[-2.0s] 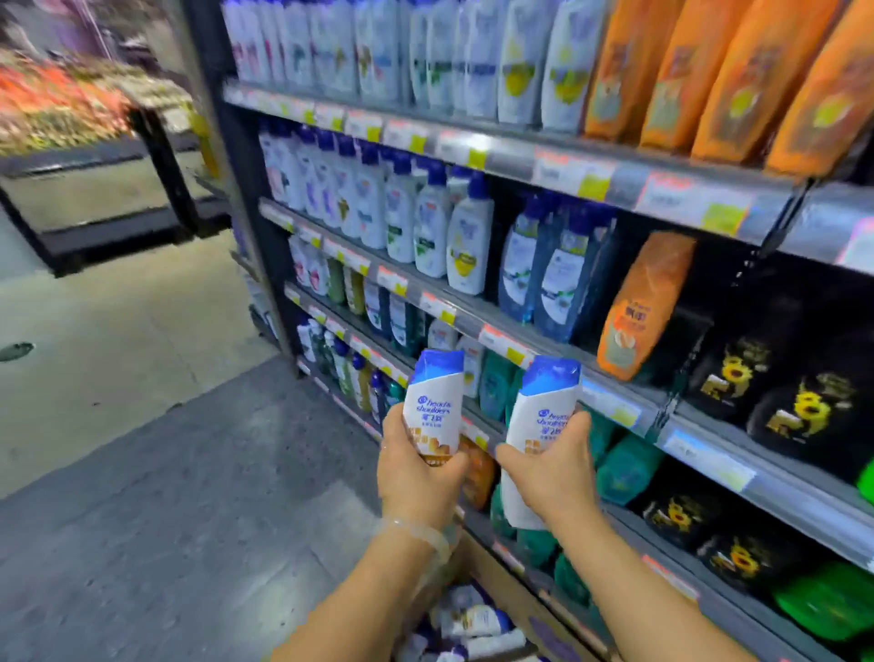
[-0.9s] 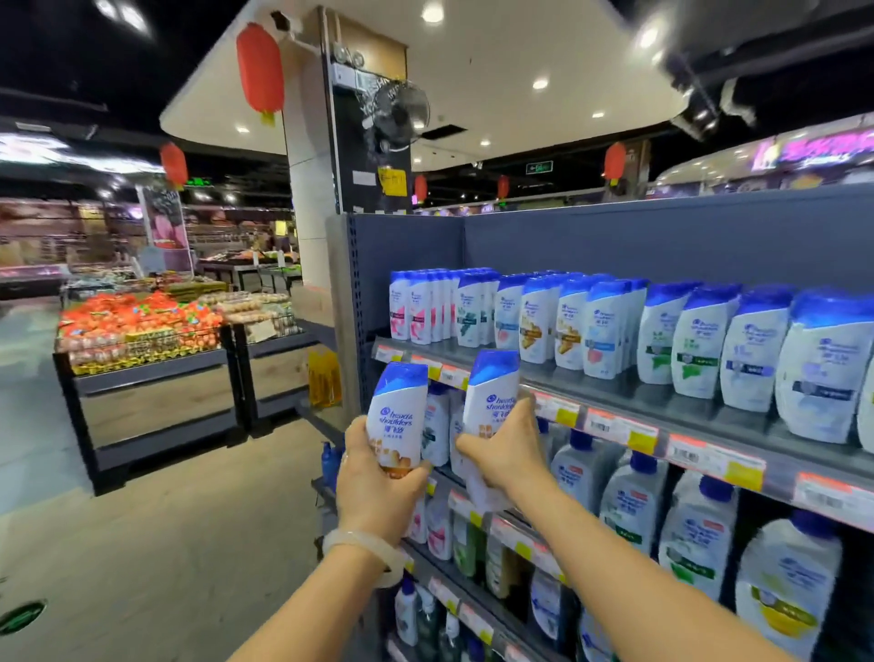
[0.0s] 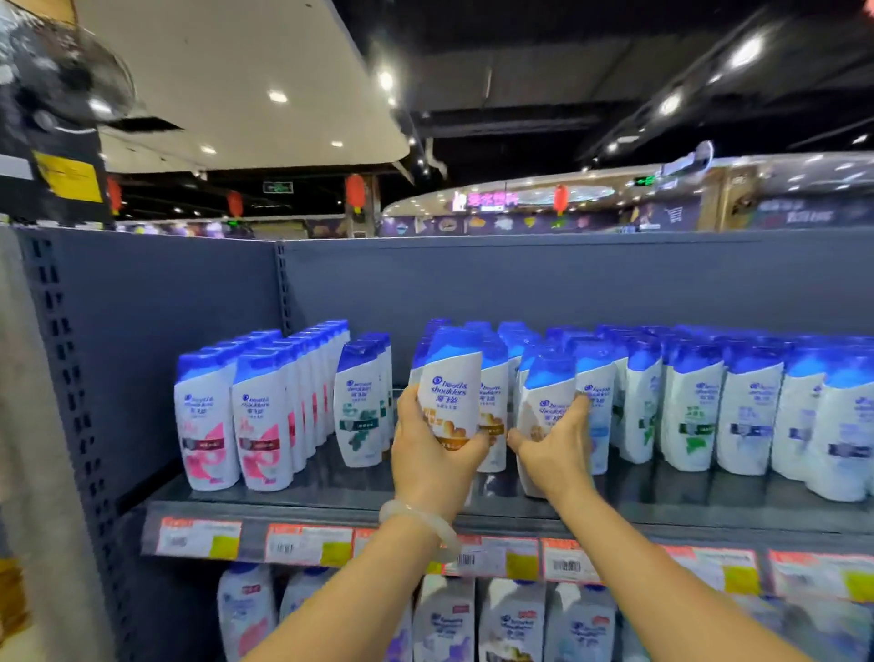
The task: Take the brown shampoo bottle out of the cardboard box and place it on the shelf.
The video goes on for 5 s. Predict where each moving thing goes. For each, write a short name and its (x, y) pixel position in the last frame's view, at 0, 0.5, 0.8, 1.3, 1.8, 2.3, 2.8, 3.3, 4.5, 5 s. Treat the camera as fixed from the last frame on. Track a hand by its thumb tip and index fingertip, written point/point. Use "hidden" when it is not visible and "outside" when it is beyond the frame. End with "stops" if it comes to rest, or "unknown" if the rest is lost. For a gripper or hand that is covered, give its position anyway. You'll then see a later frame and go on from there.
white shampoo bottle with brown label: (449, 390) (460, 390) (481, 399) (484, 417) (485, 414) (494, 426) stops
left hand: (493, 431)/(446, 390) (497, 418)/(441, 380) (514, 427)/(457, 395) (512, 455)/(466, 411) (512, 453)/(470, 416) (632, 485)/(588, 437) outside outside outside outside
right hand: (505, 433)/(560, 391) (515, 458)/(569, 425) (517, 450)/(567, 425) (519, 455)/(564, 421) (518, 454)/(564, 421) (649, 487)/(687, 449) outside unknown

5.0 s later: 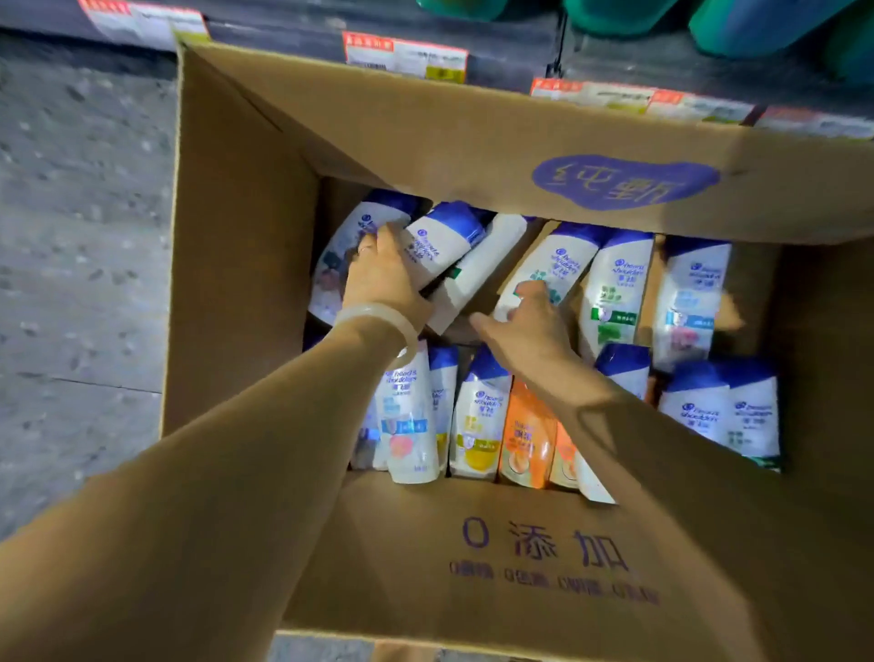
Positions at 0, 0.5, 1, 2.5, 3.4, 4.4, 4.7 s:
white shampoo bottle with brown label: (427, 248) (354, 300) (322, 338) hidden hidden hidden hidden
white shampoo bottle with light blue label: (407, 416) (407, 416) (411, 394) hidden hidden hidden hidden
left hand: (430, 292)/(384, 220) (381, 356)/(336, 324) (372, 382)/(317, 361) unknown
right hand: (475, 311)/(516, 288) (412, 378)/(458, 348) (408, 433)/(448, 393) unknown

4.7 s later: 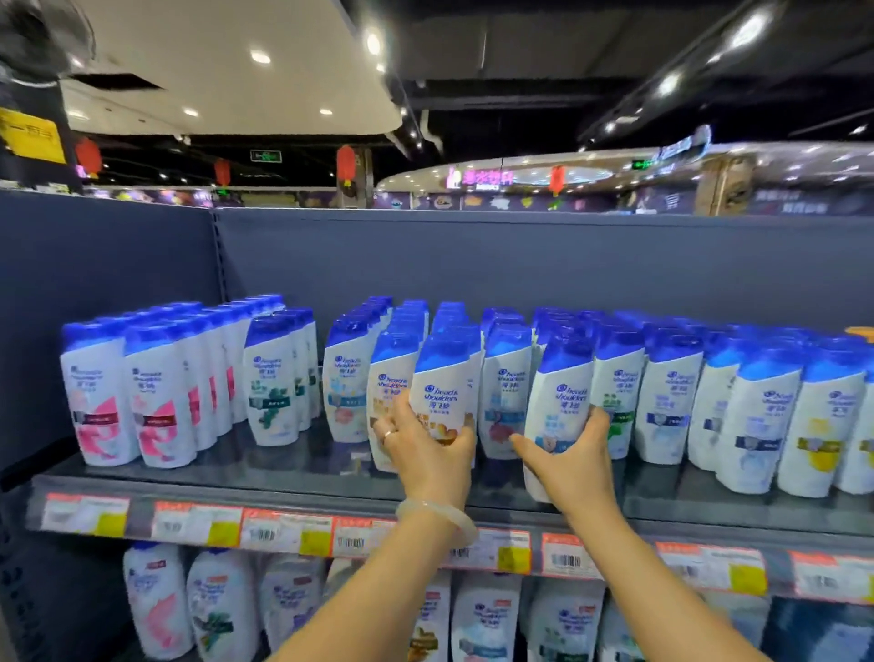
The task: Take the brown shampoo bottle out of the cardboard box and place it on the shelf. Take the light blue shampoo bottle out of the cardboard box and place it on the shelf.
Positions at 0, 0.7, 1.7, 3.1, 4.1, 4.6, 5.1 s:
white shampoo bottle with brown label: (444, 399) (440, 414) (442, 409) (453, 418) stops
white shampoo bottle with light blue label: (557, 414) (540, 415) (506, 400) (512, 408) stops
left hand: (471, 420)/(415, 387) (465, 465)/(403, 420) (467, 462)/(415, 434) (571, 580)/(544, 516) outside outside outside
right hand: (509, 437)/(562, 407) (499, 478)/(544, 403) (475, 463)/(521, 401) (632, 573)/(663, 515) unknown

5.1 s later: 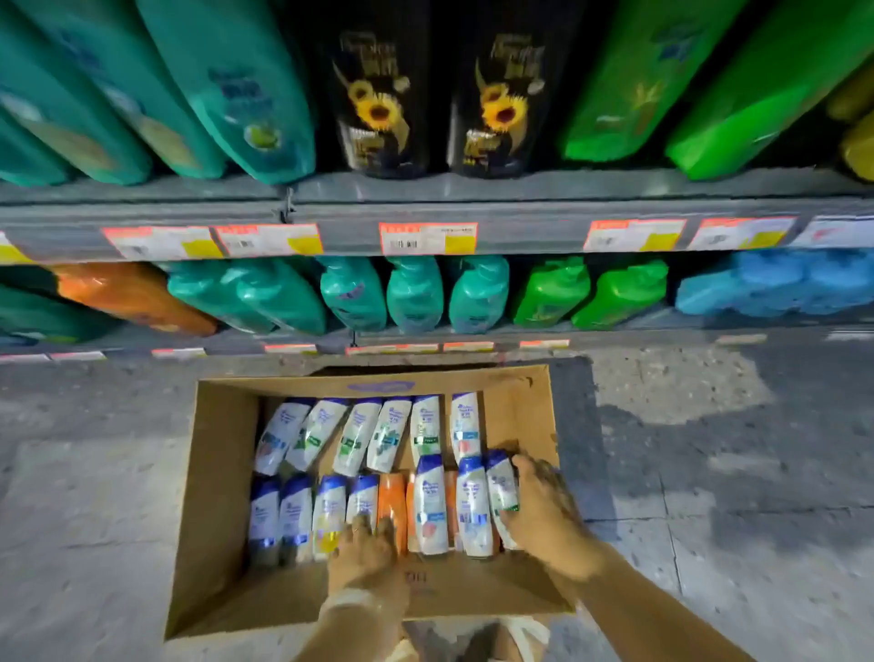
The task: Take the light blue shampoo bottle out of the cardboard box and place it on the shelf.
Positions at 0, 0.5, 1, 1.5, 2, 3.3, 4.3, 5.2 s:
white shampoo bottle with light blue label: (430, 505) (432, 486) (399, 475) (277, 496) hidden hidden hidden hidden
white shampoo bottle with light blue label: (466, 426) (462, 419) (456, 435) (404, 447) outside hidden hidden hidden
left hand: (399, 560)/(392, 504) (449, 498)/(404, 473) (415, 498)/(386, 465) (326, 500)/(283, 500) unknown
right hand: (495, 499)/(508, 454) (446, 438)/(476, 405) (429, 438)/(449, 437) (363, 480)/(405, 425) outside unknown

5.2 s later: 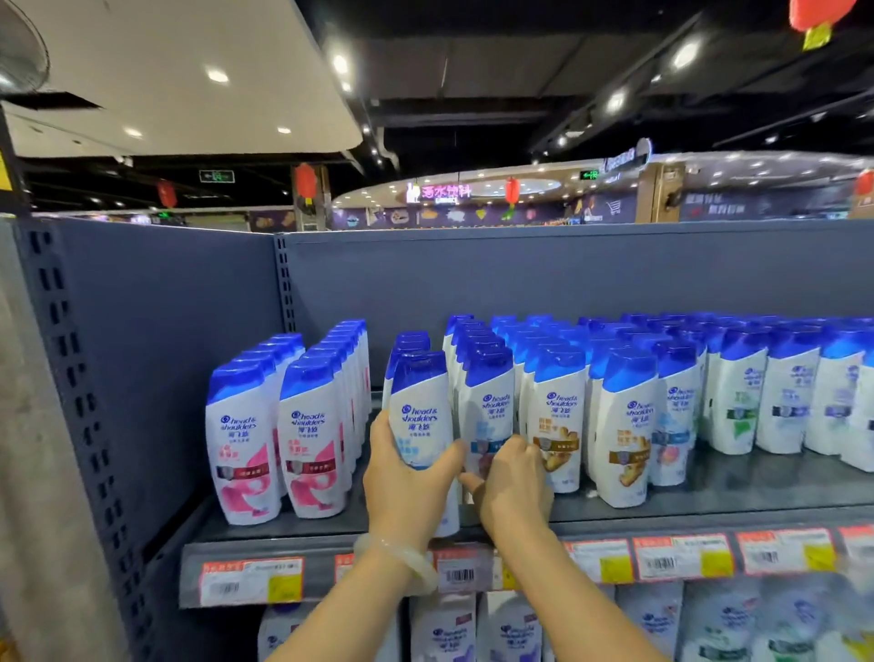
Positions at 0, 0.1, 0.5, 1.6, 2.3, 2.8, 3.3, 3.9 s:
white shampoo bottle with light blue label: (422, 434) (422, 433) (436, 426) (500, 423) (501, 425) (505, 434) stops
left hand: (461, 445)/(420, 413) (461, 441)/(418, 407) (479, 433)/(425, 401) (542, 448)/(472, 397) (540, 475)/(457, 413) (597, 562)/(563, 481) outside unknown
right hand: (465, 465)/(509, 443) (467, 463)/(511, 444) (476, 465)/(508, 452) (559, 493)/(557, 471) (597, 480)/(665, 440) (619, 514)/(660, 471) outside unknown

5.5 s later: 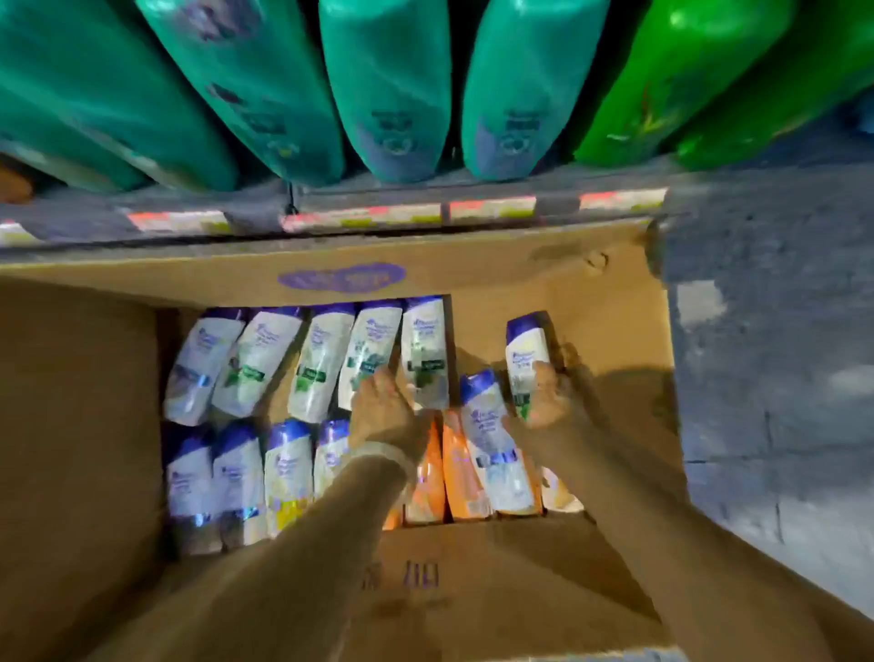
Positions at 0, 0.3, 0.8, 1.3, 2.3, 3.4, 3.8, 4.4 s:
white shampoo bottle with green label: (425, 352) (428, 335) (387, 357) hidden hidden hidden hidden hidden
left hand: (421, 395)/(370, 359) (457, 360)/(406, 328) (421, 411)/(371, 379) unknown
right hand: (513, 404)/(540, 354) (511, 380)/(550, 326) (494, 421)/(553, 342) unknown

